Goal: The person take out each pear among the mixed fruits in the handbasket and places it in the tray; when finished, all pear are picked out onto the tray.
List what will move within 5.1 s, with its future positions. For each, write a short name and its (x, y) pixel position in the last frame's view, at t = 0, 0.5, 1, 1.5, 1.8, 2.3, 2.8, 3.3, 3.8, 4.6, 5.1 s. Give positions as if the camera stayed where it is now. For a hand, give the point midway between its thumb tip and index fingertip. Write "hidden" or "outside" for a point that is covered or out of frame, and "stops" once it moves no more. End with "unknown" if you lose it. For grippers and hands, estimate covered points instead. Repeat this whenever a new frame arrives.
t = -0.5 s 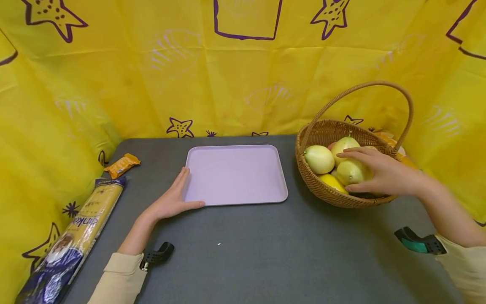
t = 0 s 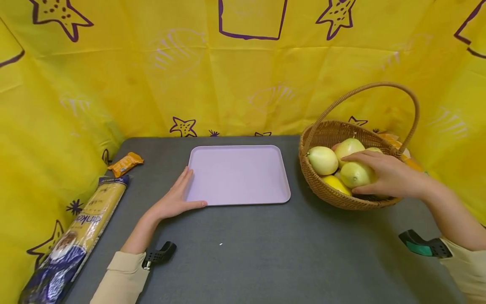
pale yellow pear: (355, 175) (353, 165) (318, 161) (280, 166) (265, 169) (245, 171) (230, 167) (219, 160) (208, 156) (204, 153) (203, 153)
right hand: (347, 177) (344, 166) (313, 155) (274, 159) (259, 161) (240, 165) (225, 160) (216, 154) (206, 150) (201, 147) (202, 152)

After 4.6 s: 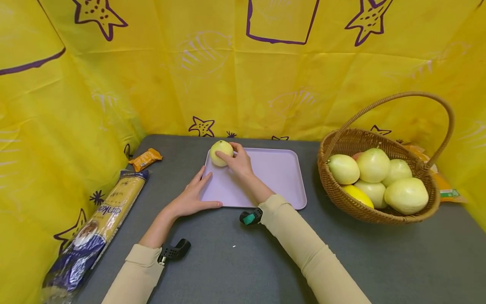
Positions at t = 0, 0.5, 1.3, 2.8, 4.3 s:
right hand: (220, 148) (220, 152) (228, 157) (303, 172) (333, 167)

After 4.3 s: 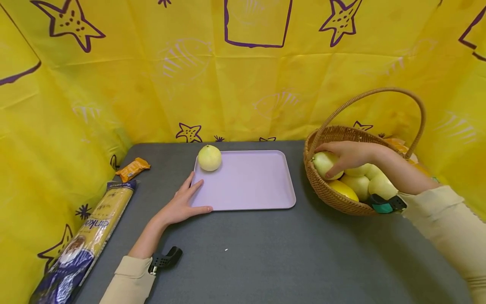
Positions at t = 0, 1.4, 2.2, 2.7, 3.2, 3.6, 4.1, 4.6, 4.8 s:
pale yellow pear: (327, 165) (335, 162) (312, 165) (286, 168) (271, 170) (262, 170) (250, 164) (244, 159) (242, 158)
right hand: (318, 164) (327, 162) (305, 163) (280, 167) (266, 168) (257, 167) (245, 162) (239, 156) (237, 155)

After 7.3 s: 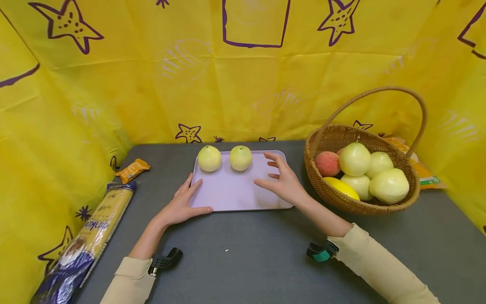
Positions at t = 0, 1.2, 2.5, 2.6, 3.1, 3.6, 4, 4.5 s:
right hand: (257, 167) (319, 166) (355, 139) (353, 142) (353, 151) (354, 151) (355, 148) (350, 150)

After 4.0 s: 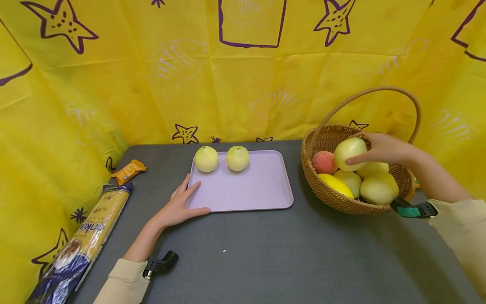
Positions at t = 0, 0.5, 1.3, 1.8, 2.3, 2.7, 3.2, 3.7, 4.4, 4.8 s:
pale yellow pear with stem: (351, 155) (350, 154) (330, 161) (302, 168) (279, 171) (269, 171) (269, 162) (268, 160) stops
right hand: (352, 147) (347, 150) (327, 157) (298, 164) (273, 169) (265, 166) (265, 158) (265, 156) stops

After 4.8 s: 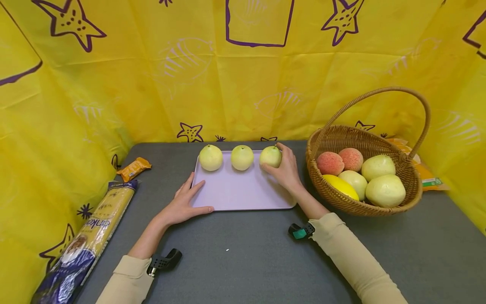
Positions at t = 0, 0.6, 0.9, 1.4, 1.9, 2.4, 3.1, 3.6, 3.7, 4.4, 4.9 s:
right hand: (268, 154) (267, 157) (272, 162) (305, 159) (344, 153) (365, 149) (375, 162) (376, 163) (376, 163) (377, 165) (372, 158)

